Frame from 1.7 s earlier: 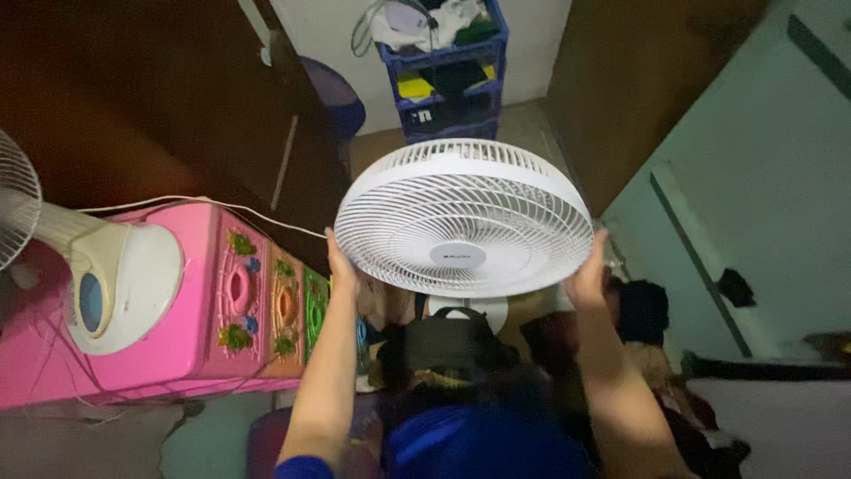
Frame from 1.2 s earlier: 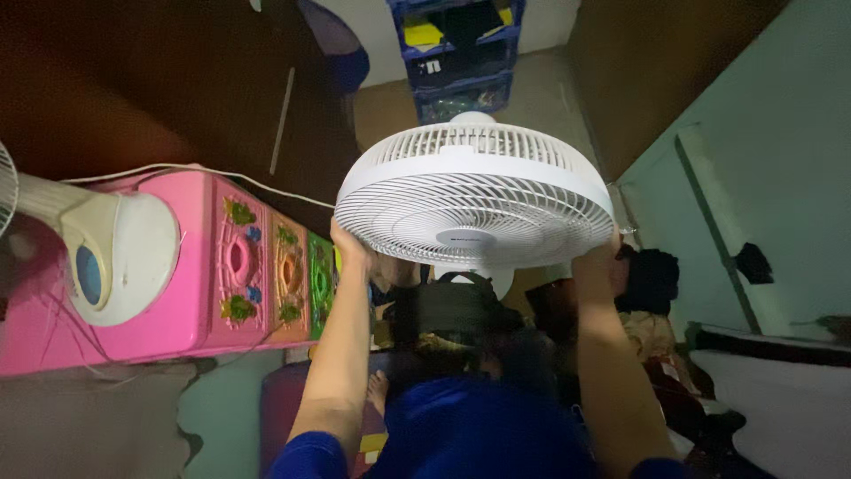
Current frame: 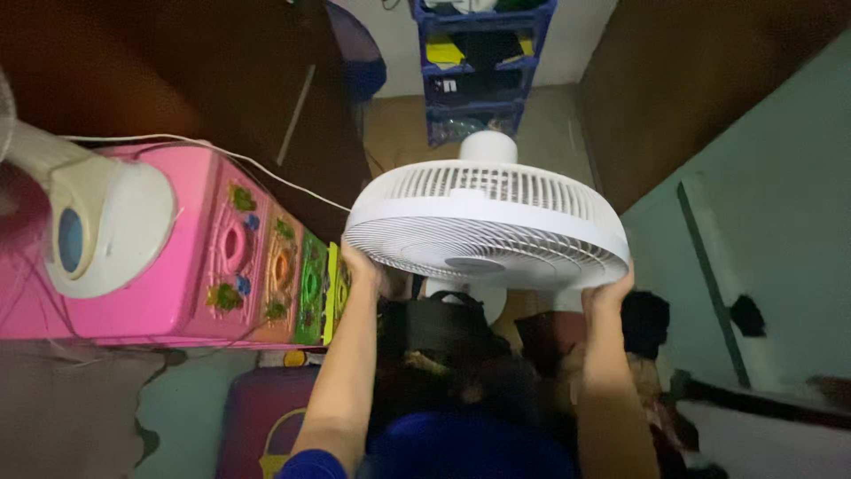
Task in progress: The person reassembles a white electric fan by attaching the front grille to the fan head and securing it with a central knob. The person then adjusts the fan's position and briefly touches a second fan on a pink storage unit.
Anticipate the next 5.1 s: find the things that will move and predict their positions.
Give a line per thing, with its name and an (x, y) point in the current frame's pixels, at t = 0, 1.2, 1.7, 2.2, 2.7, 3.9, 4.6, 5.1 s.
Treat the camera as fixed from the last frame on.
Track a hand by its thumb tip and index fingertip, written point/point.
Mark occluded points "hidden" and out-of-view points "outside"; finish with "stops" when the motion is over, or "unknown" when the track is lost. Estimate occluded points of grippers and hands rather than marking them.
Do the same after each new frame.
white pedestal fan: (484, 229) (489, 239) (490, 237) (456, 239) (466, 246) (449, 244) (455, 248) (467, 248)
left hand: (351, 237)/(371, 225) (360, 170)/(387, 168) (290, 289)/(311, 275) (345, 243)/(345, 205) (420, 236)/(427, 169) (414, 237)/(424, 192) (403, 239)/(399, 166) (342, 304)/(343, 281)
right hand: (629, 260)/(610, 243) (630, 249)/(604, 232) (549, 363)/(535, 350) (433, 225)/(450, 190) (427, 230)/(440, 194) (434, 234)/(452, 198) (419, 230)/(444, 171) (470, 342)/(457, 332)

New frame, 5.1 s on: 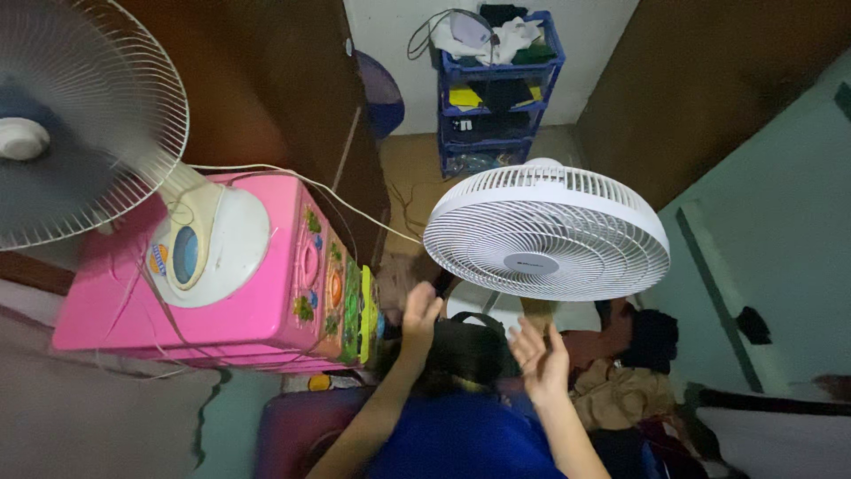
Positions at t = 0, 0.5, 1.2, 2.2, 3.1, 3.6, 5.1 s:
left hand: (439, 298)/(432, 280) (407, 293)/(437, 282) (387, 302)/(375, 278) (290, 322)/(301, 315) (310, 303)/(346, 269) (552, 380)/(580, 356) outside/(802, 463)
right hand: (555, 328)/(538, 321) (548, 305)/(526, 297) (414, 283)/(387, 294) (386, 270)/(379, 284) (377, 298)/(383, 269) (555, 371)/(581, 350) (748, 408)/(795, 407)

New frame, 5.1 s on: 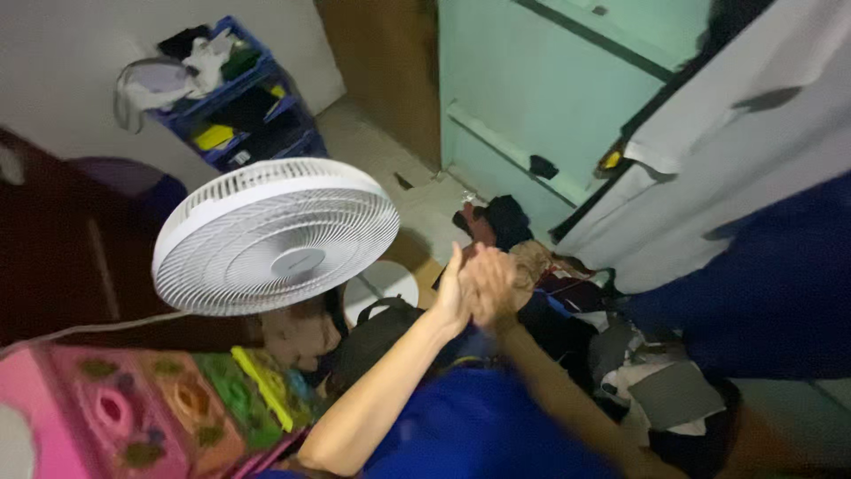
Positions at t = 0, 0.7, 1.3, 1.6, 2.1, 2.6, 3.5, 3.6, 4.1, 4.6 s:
left hand: (509, 292)/(510, 255) (350, 323)/(377, 309) (195, 351)/(261, 314) (236, 333)/(280, 306) (237, 374)/(256, 348) (275, 380)/(266, 371) outside outside (11, 471)/outside (12, 476)/outside
right hand: (469, 242)/(496, 219) (341, 324)/(360, 294) (381, 314)/(359, 306) (388, 309)/(378, 318) (315, 307)/(309, 301) (316, 322)/(318, 320) (96, 450)/(99, 454) (74, 460)/(77, 461) (32, 476)/(19, 456) outside

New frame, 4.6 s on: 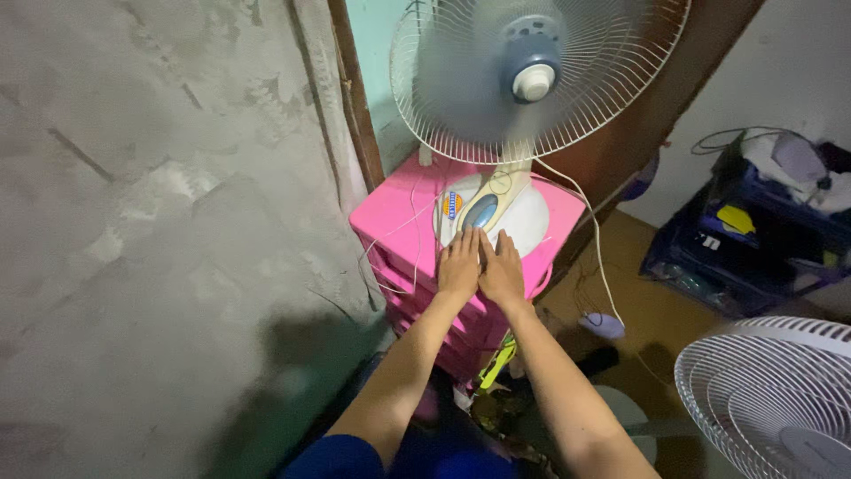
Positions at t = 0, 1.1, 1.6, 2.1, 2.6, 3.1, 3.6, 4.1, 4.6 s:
left hand: (478, 266)/(474, 229) (471, 255)/(472, 231) (471, 257)/(471, 231) (477, 270)/(471, 232) (476, 270)/(466, 230) (479, 268)/(468, 229) (480, 270)/(493, 242) (549, 346)/(561, 318) (655, 363)/(638, 344)
right hand: (479, 266)/(482, 228) (482, 272)/(482, 231) (481, 275)/(481, 232) (484, 274)/(488, 233) (542, 377)/(553, 360) (539, 372)/(532, 364) (541, 373)/(531, 365) (599, 397)/(584, 395) outside

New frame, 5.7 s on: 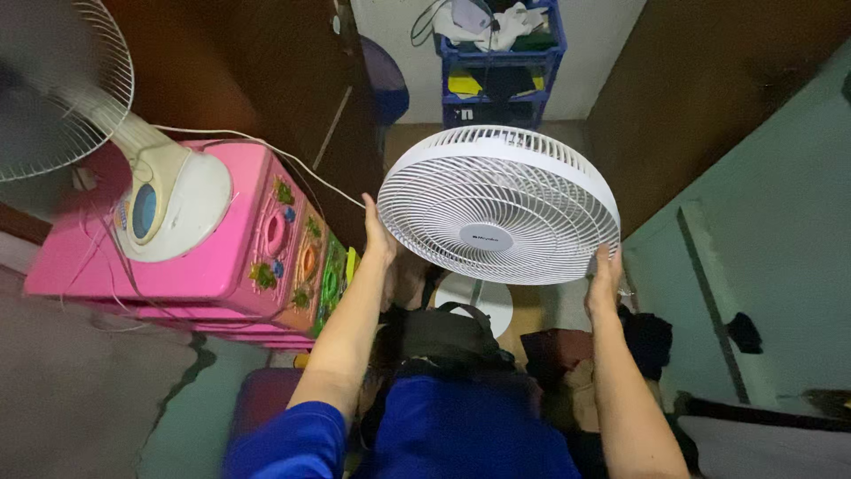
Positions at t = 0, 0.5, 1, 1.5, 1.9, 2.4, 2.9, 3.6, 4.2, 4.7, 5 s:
left hand: (365, 198)/(397, 194) (377, 205)/(404, 199) (367, 262)/(385, 263) (373, 340)/(393, 333) (407, 315)/(420, 314) (379, 283)/(399, 280) (384, 304)/(397, 306) (390, 321)/(404, 318) (373, 322)/(397, 321) (338, 322)/(357, 316) (263, 284)/(266, 270)
right hand: (609, 245)/(605, 231) (624, 250)/(601, 236) (619, 296)/(603, 283) (497, 335)/(482, 336) (493, 322)/(473, 322) (479, 298)/(475, 299) (512, 255)/(517, 250) (485, 275)/(488, 269) (419, 353)/(420, 334) (431, 293)/(432, 301) (358, 270)/(373, 269)

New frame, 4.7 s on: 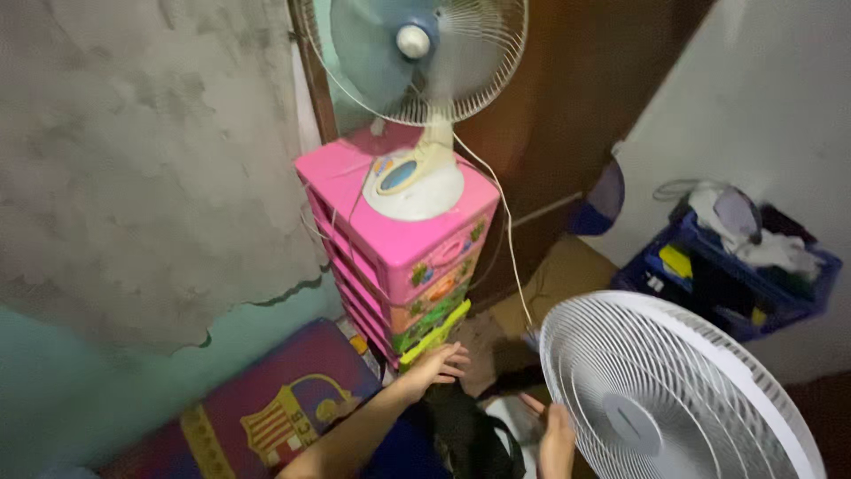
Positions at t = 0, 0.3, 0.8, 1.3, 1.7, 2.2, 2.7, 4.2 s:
cream table fan with blue blades: (432, 100) (432, 100) (432, 100) (432, 100) (432, 100) (432, 100) (447, 80) (431, 42)
left hand: (455, 345)/(465, 352) (431, 272)/(437, 264) (363, 93)/(337, 76) (391, 148)/(395, 140) (418, 164)/(408, 129) (410, 163)/(414, 122) (428, 155)/(420, 116) (392, 130)/(402, 115)
right hand: (545, 393)/(538, 399) (503, 324)/(510, 332) (439, 208)/(436, 207) (420, 180)/(430, 175) (436, 185)/(433, 184) (442, 194)/(433, 194) (470, 228)/(464, 227) (564, 187)/(570, 154)

